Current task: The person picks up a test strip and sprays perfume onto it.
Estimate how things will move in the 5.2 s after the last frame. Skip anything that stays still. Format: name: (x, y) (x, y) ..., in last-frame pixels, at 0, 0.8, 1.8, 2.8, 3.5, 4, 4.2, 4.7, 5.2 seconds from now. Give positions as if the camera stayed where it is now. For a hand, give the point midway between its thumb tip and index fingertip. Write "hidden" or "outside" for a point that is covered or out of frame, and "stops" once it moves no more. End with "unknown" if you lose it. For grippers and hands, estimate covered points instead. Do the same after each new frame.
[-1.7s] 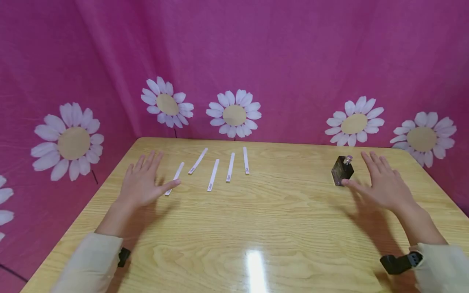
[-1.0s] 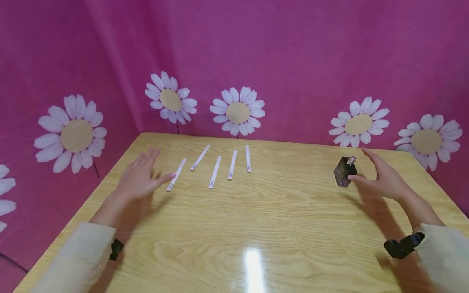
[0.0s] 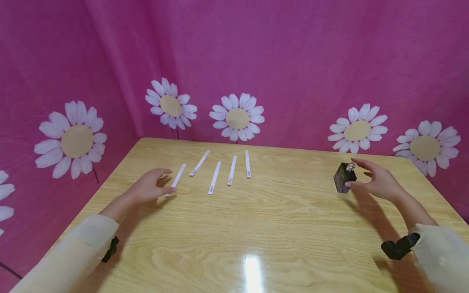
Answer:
dark glass perfume bottle: (344, 177) (344, 177) (344, 177) (343, 182) (331, 181) (322, 182) (320, 184) (316, 184) (309, 184)
white paper test strip: (177, 179) (178, 179) (171, 177) (175, 175) (178, 172) (185, 173) (188, 174) (197, 173) (202, 174)
left hand: (180, 178) (179, 183) (175, 185) (174, 182) (180, 179) (185, 179) (189, 180) (198, 181) (201, 180)
right hand: (347, 171) (344, 170) (345, 172) (342, 174) (331, 172) (321, 169) (319, 171) (313, 170) (307, 171)

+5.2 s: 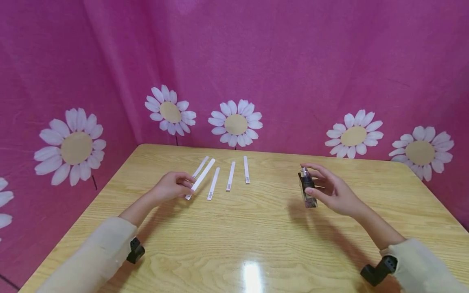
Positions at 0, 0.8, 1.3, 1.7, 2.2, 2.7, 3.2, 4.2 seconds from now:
dark glass perfume bottle: (308, 189) (305, 186) (303, 181) (299, 177) (287, 174) (276, 176) (276, 175) (294, 172)
white paper test strip: (201, 179) (214, 175) (226, 174) (230, 174) (231, 174) (233, 174) (231, 174) (221, 175)
left hand: (200, 185) (212, 182) (220, 181) (224, 180) (225, 181) (226, 182) (225, 183) (216, 182)
right hand: (305, 176) (302, 172) (299, 168) (294, 165) (280, 165) (268, 167) (269, 165) (288, 162)

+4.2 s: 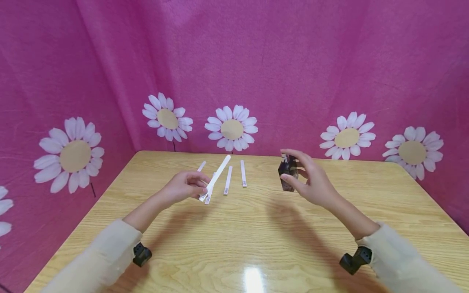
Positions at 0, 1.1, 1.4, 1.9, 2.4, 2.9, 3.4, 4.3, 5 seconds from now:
dark glass perfume bottle: (288, 173) (313, 182) (314, 184) (315, 185) (313, 187) stops
white paper test strip: (215, 177) (185, 174) (182, 176) (178, 179) (178, 184) (175, 188) stops
left hand: (213, 186) (186, 184) (181, 184) (175, 188) (176, 190) (180, 183) (195, 179) (198, 179) (199, 180)
right hand: (283, 164) (310, 173) (312, 173) (313, 175) (310, 178) stops

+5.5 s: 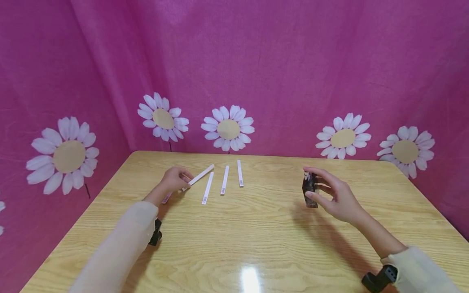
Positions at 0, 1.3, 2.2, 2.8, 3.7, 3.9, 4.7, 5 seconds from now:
dark glass perfume bottle: (310, 190) (300, 187) (289, 184) (280, 183) (278, 185) (280, 185) (296, 187) (300, 185)
white paper test strip: (199, 177) (213, 178) (224, 183) (229, 184) (230, 184) (229, 184) (208, 179) (199, 174)
left hand: (196, 181) (210, 185) (221, 190) (225, 191) (226, 191) (225, 191) (207, 185) (199, 181)
right hand: (306, 180) (295, 179) (284, 176) (273, 175) (270, 176) (273, 176) (290, 177) (294, 175)

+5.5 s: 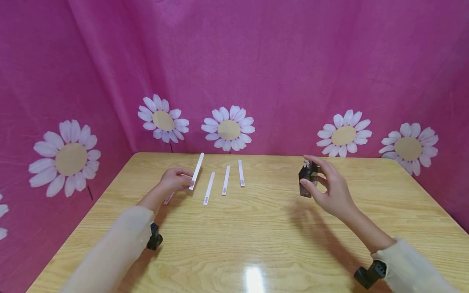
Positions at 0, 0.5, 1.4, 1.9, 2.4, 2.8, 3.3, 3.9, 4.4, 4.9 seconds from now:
left hand: (198, 178) (197, 180) (202, 185) (213, 191) stops

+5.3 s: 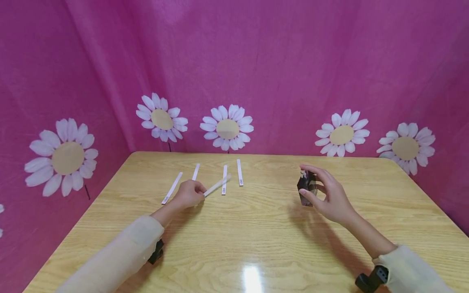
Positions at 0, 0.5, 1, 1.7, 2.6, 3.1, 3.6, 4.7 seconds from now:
dark glass perfume bottle: (306, 188) (303, 188) (297, 188) (287, 187) (278, 190) (274, 190) (274, 193) (292, 194)
white paper test strip: (215, 187) (207, 183) (210, 185) (219, 184) (232, 189) (233, 189) (229, 190) (201, 197)
left hand: (208, 193) (206, 192) (209, 194) (217, 192) (229, 197) (229, 197) (226, 197) (202, 197)
right hand: (301, 178) (298, 178) (292, 178) (281, 177) (270, 181) (266, 181) (266, 184) (285, 186)

